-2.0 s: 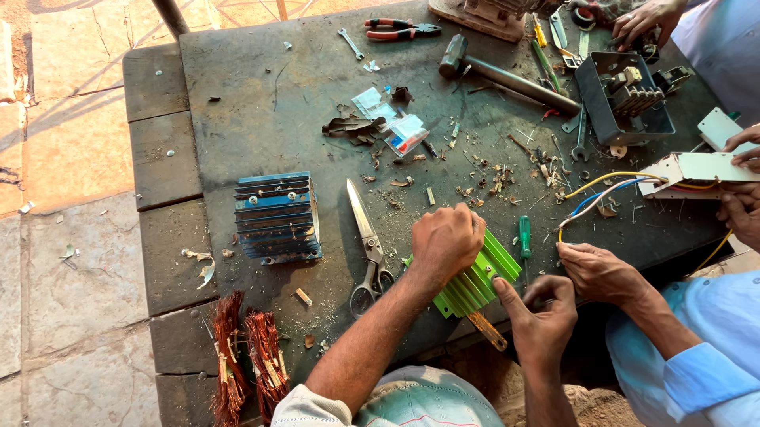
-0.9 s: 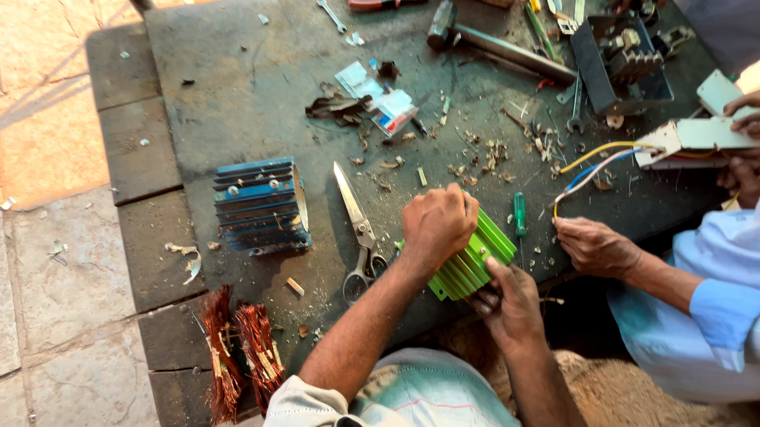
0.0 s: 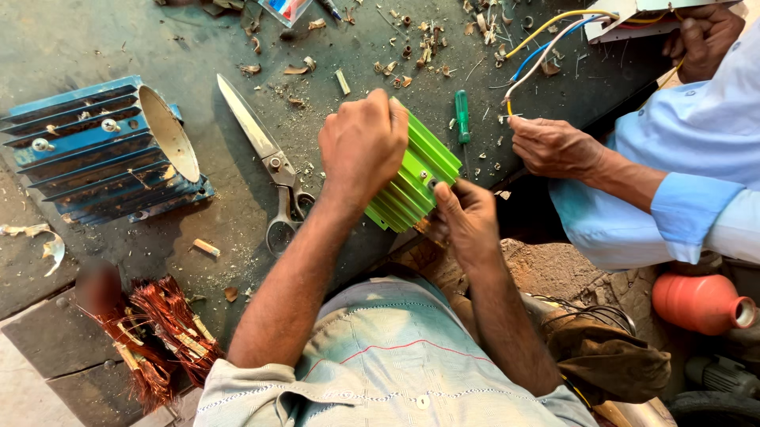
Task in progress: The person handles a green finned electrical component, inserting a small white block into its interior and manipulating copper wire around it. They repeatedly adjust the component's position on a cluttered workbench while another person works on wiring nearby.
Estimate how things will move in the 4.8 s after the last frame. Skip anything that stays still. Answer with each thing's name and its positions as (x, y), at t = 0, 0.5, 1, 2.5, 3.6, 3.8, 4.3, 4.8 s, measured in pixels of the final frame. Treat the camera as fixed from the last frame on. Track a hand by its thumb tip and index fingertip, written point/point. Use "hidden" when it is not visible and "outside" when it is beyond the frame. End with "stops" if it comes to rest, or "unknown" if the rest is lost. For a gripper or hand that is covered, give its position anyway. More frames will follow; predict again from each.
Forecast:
left hand: (395, 96)/(383, 117) (400, 146)/(391, 128) (399, 149)/(394, 139) (396, 140)/(402, 132) (395, 141)/(400, 131) (393, 138)/(399, 128) stops
right hand: (443, 188)/(435, 199) (435, 175)/(439, 162) (424, 177)/(437, 168) (478, 243)/(488, 215) (496, 211)/(476, 222) (489, 207)/(475, 231) (454, 222)/(448, 225) (446, 223)/(444, 213)

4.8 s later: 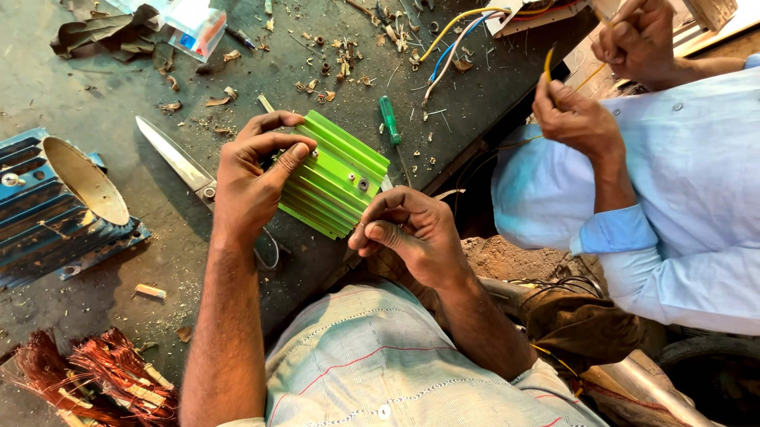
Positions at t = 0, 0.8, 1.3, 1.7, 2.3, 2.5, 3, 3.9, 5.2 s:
green finned motor housing: (327, 174) (324, 177) (323, 186) (320, 181) (316, 183) (312, 186) (326, 181) (309, 163) (290, 184)
left hand: (308, 151)/(311, 140) (305, 152)/(308, 144) (305, 158)/(309, 146) (300, 150)/(304, 141) (300, 149)/(308, 142) (292, 140)/(310, 147) (284, 130)/(305, 144) (354, 106)/(320, 105) (315, 119)/(296, 119)
right hand: (371, 226)/(369, 217) (366, 229)/(357, 216) (359, 239)/(370, 238) (372, 218)/(382, 212) (301, 247)/(306, 198) (289, 246)/(288, 188) (388, 242)/(396, 219) (420, 230)/(416, 262) (377, 277)/(375, 280)

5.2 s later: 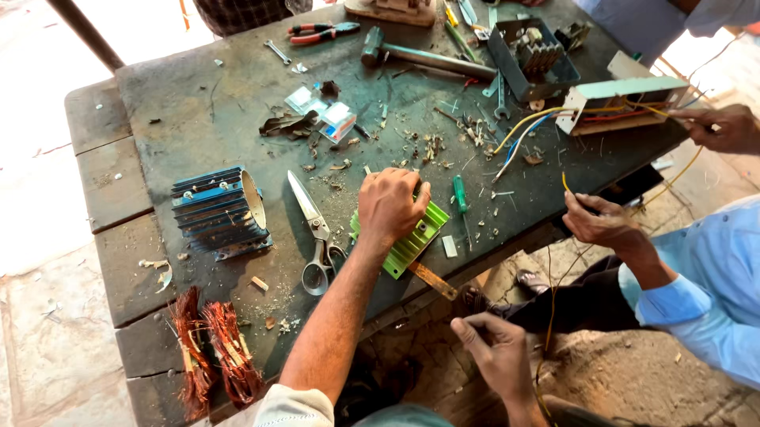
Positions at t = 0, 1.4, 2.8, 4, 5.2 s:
left hand: (428, 184)/(415, 185) (409, 182)/(392, 185) (410, 177)/(397, 183) (409, 173)/(399, 174) (402, 170)/(400, 169)
right hand: (458, 325)/(457, 331) (451, 342)/(447, 343) (447, 348)/(445, 347) (465, 266)/(468, 239) (378, 190)/(407, 147)

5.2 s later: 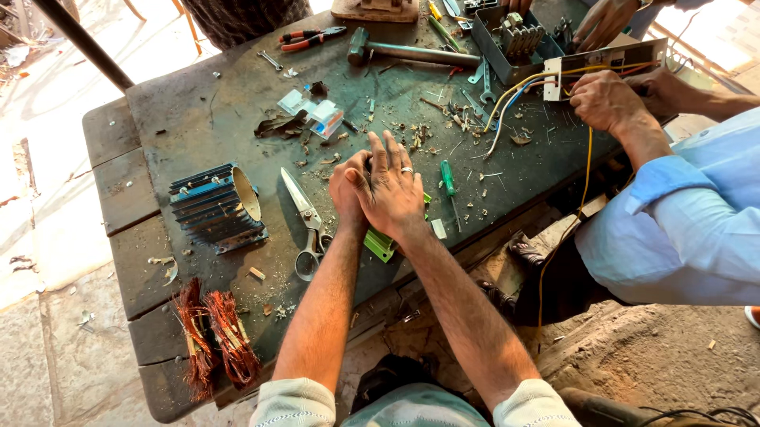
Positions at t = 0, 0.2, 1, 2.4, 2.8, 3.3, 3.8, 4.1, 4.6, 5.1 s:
green finned motor housing: (387, 216) (386, 216) (383, 241) (373, 244) (374, 241) (374, 246) (374, 242) stops
left hand: (371, 156)/(373, 156) (367, 152)/(372, 155) (354, 170)/(340, 143) (361, 177)/(360, 177) (361, 177)/(359, 171) (359, 176)/(360, 179) (361, 173)/(361, 171) (358, 169)/(357, 172) (370, 182)/(363, 183) (363, 181)/(359, 181)
right hand: (346, 175)/(376, 134) (345, 174)/(375, 133) (344, 192)/(372, 151) (342, 196)/(362, 171) (344, 195)/(362, 171) (351, 189)/(364, 168) (349, 190)/(366, 170) (354, 180)/(378, 169) (359, 182)/(377, 163) (359, 184)/(374, 171)

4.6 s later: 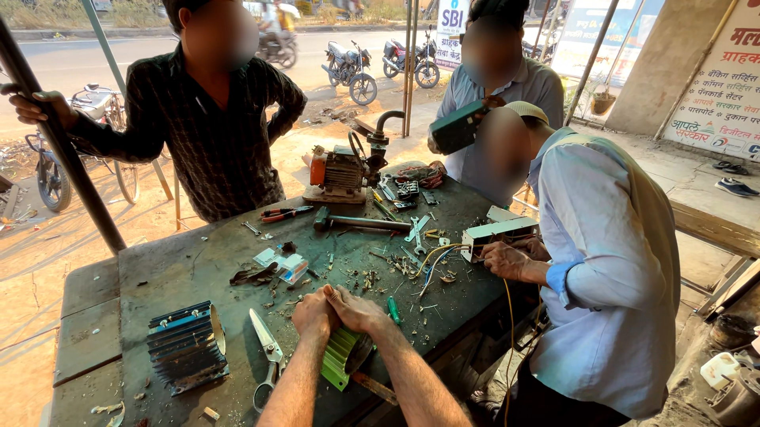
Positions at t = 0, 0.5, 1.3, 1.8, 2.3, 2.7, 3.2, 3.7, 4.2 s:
right hand: (326, 294)/(341, 286) (326, 297)/(338, 293) (336, 310)/(335, 307) (334, 301)/(330, 303) (328, 307)/(334, 301) (325, 310)/(334, 298) (327, 308)/(334, 296) (327, 309)/(333, 297) (328, 306)/(328, 300)

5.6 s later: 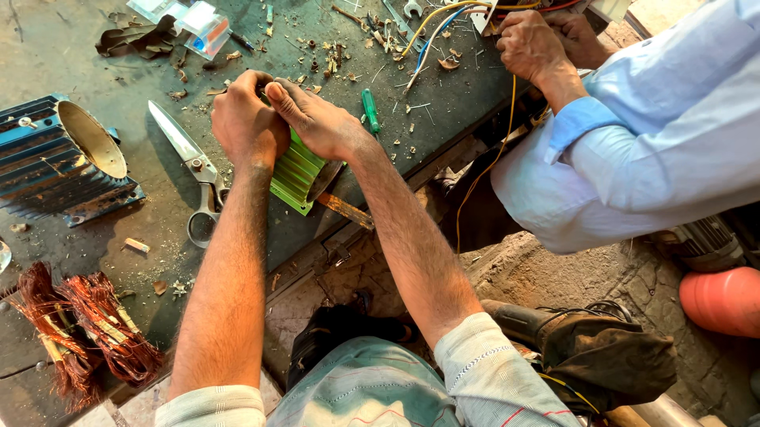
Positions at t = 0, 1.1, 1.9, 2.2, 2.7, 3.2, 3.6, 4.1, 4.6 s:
left hand: (280, 87)/(270, 85) (268, 74)/(268, 83) (267, 75)/(268, 84) (266, 78)/(266, 86) (265, 81)/(265, 94) (266, 81)/(264, 95) (266, 80)/(262, 94) (269, 77)/(263, 86) (272, 75)/(266, 83)

